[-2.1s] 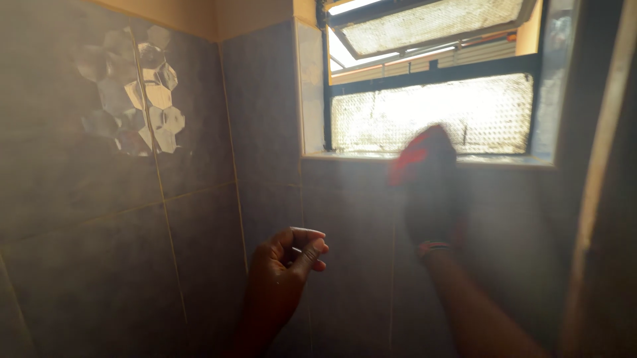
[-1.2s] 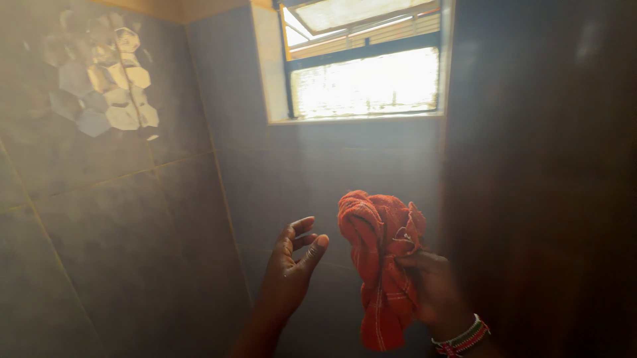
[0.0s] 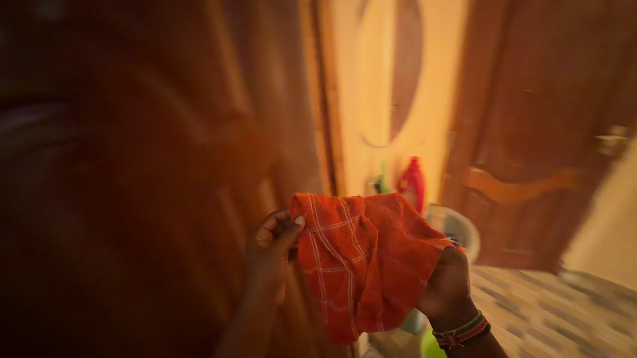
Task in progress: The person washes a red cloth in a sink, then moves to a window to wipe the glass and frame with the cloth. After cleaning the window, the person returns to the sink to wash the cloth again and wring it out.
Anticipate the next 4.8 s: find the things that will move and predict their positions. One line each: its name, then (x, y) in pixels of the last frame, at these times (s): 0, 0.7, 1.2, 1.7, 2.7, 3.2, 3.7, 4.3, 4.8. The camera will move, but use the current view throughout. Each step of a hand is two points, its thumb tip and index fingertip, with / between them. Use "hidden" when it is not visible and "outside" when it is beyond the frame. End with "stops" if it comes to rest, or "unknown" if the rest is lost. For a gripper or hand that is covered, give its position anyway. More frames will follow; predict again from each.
red checked cloth: (366, 259) (548, 260) (623, 252) outside outside (631, 184) (554, 173) (496, 175) (492, 190)
left hand: (299, 220)/(300, 213) (472, 218)/(474, 215) (548, 220)/(549, 219) (582, 231)/(581, 229) (613, 199)/(611, 199) (580, 184)/(577, 183) (521, 178)/(518, 178) (482, 181)/(475, 183) (496, 193)/(482, 199)
right hand: (426, 240)/(397, 221) (636, 269)/(594, 245) outside outside outside outside (578, 152)/(558, 158) (493, 158)/(487, 165) (480, 175)/(475, 188)

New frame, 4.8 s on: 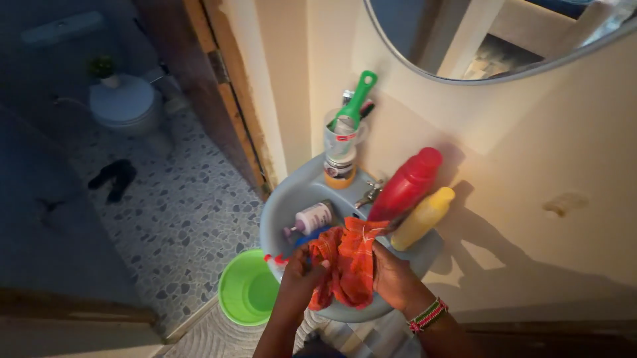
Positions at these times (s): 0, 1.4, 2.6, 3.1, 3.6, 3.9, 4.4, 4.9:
red checked cloth: (343, 263) (286, 217) (305, 216) (305, 216) (300, 215) (300, 215) (305, 209) (312, 198)
chrome tap handle: (374, 188) (355, 179) (367, 189) (361, 184) stops
left hand: (328, 261)/(322, 241) (277, 220)/(280, 209) (297, 222)/(301, 212) (296, 220)/(300, 213) (287, 219)/(292, 211) (287, 219)/(292, 211) (299, 216)/(305, 206) (301, 231)/(296, 218)
right hand: (373, 237)/(349, 232) (338, 180)/(360, 170) (341, 190)/(364, 186) (334, 201)/(348, 194) (339, 207)/(349, 199) (340, 209)/(348, 196) (310, 224)/(314, 192) (327, 223)/(323, 199)

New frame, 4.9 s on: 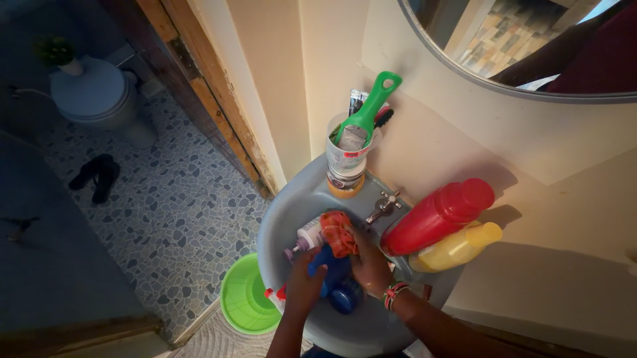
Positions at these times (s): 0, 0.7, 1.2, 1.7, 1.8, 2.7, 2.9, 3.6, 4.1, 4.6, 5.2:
red checked cloth: (338, 234) (352, 234) (357, 243) (357, 243) (357, 243) (357, 243) (357, 243) (357, 243) (357, 243) (354, 233) (330, 236)
red fabric softener bottle: (437, 217) (437, 217) (446, 212) (438, 211) (434, 209) (285, 195) stops
clear bottle: (388, 292) (388, 292) (388, 292) (399, 292) (398, 293) (386, 292) (397, 297) (391, 289) (396, 282) (423, 282) (423, 282)
left hand: (324, 267)/(317, 248) (358, 252)/(359, 232) (421, 251)/(408, 206) (422, 246)/(412, 211) (418, 249)/(407, 211) (286, 220)/(265, 199) (280, 210)/(264, 196) (279, 217)/(248, 206) (346, 247)/(341, 237) (336, 262)/(331, 254) (317, 244)/(311, 230)
right hand: (355, 256)/(350, 227) (365, 275)/(363, 249) (391, 277)/(385, 266) (413, 278)/(406, 275) (413, 278)/(407, 278) (395, 284)/(388, 284) (392, 282)/(386, 280) (387, 280)/(381, 277) (383, 276)/(382, 263) (360, 243)/(359, 235) (362, 270)/(365, 246)

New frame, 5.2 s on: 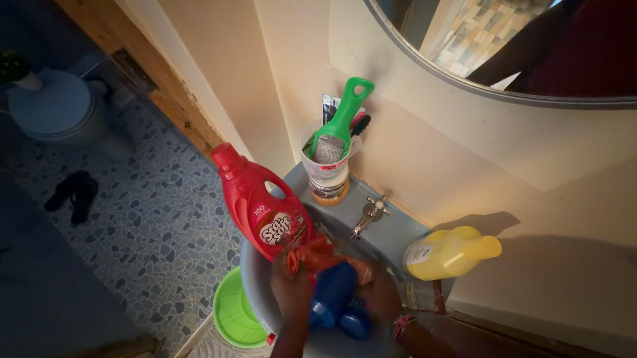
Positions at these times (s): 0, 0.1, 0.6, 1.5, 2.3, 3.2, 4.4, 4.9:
red checked cloth: (313, 257) (308, 256) (316, 245) (342, 263) (360, 268) (360, 268) (360, 268) (344, 247)
pink soap bar: hidden hidden hidden hidden hidden hidden (361, 313) (346, 251)
clear bottle: (418, 296) (418, 296) (418, 296) (413, 308) (412, 317) stops
blue spray bottle with red trigger: (332, 291) (332, 291) (332, 291) (332, 291) (328, 318) (326, 314) (312, 303) (331, 309)
left hand: (302, 262)/(296, 246) (301, 264)/(296, 242) (345, 305)/(336, 261) (364, 309)/(370, 296) (371, 323)/(365, 317) (369, 347)/(373, 311) (341, 308)/(344, 290) (317, 296)/(316, 282)
right hand: (353, 285)/(356, 258) (350, 287)/(356, 257) (353, 273)/(344, 269) (402, 329)/(387, 318) (371, 318)/(367, 313) (377, 340)/(381, 337) (365, 327)/(347, 302) (338, 254)/(347, 254)

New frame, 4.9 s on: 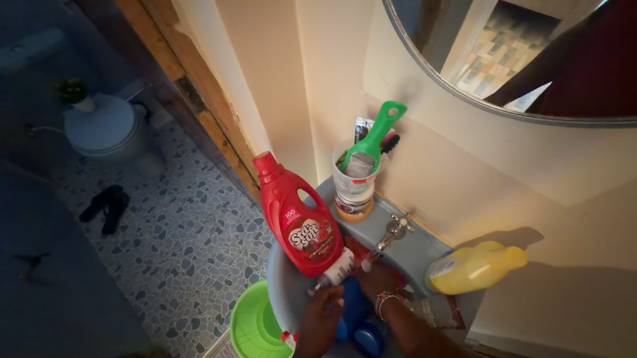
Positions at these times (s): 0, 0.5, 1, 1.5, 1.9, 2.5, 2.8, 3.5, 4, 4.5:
red checked cloth: (364, 261) (353, 289) (359, 278) (361, 275) (361, 273) (350, 279) (352, 278) (362, 293) (380, 283) (350, 281)
pink soap bar: (366, 265) (368, 282) (413, 230) (403, 231) (411, 246) (373, 272) (366, 279) hidden hidden hidden
left hand: (341, 303)/(339, 290) (347, 270)/(349, 263) (361, 266)/(355, 254) (361, 265)/(353, 252) (358, 262)/(356, 254) (347, 288)/(342, 271) (342, 270)/(346, 267) (358, 287)/(372, 279) (355, 288)/(366, 277) (358, 289)/(368, 276)
right hand: (359, 267)/(368, 267) (363, 275)/(360, 276) (412, 234)/(411, 220) (402, 236)/(399, 225) (399, 247)/(397, 243) (381, 252)/(375, 248) (367, 254)/(356, 255) (370, 258)/(362, 254) (398, 260)/(378, 255) (359, 276)/(360, 256)

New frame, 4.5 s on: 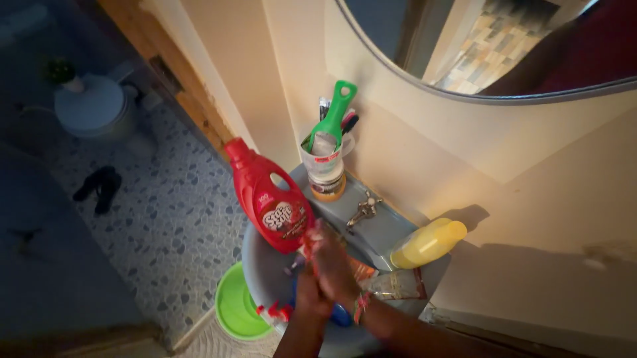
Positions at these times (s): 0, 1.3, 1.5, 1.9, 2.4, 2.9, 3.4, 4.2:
red checked cloth: (310, 249) (335, 255) (319, 252) (311, 241) (315, 260) (309, 248) (302, 254) (333, 252)
pink soap bar: hidden hidden (321, 227) (333, 232) (345, 237) (354, 241) (371, 215) (371, 215)
left hand: (317, 255)/(327, 244) (320, 256)/(333, 250) (306, 248)/(326, 242) (314, 250)/(324, 239) (312, 249)/(326, 242) (291, 240)/(305, 234) (286, 248)/(296, 239) (318, 249)/(329, 250)
right hand: (317, 243)/(322, 226) (348, 230)/(338, 216) (321, 252)/(309, 229) (316, 232)/(311, 221) (321, 237)/(324, 229) (361, 243)/(358, 239) (358, 242)/(379, 231) (331, 233)/(325, 232)

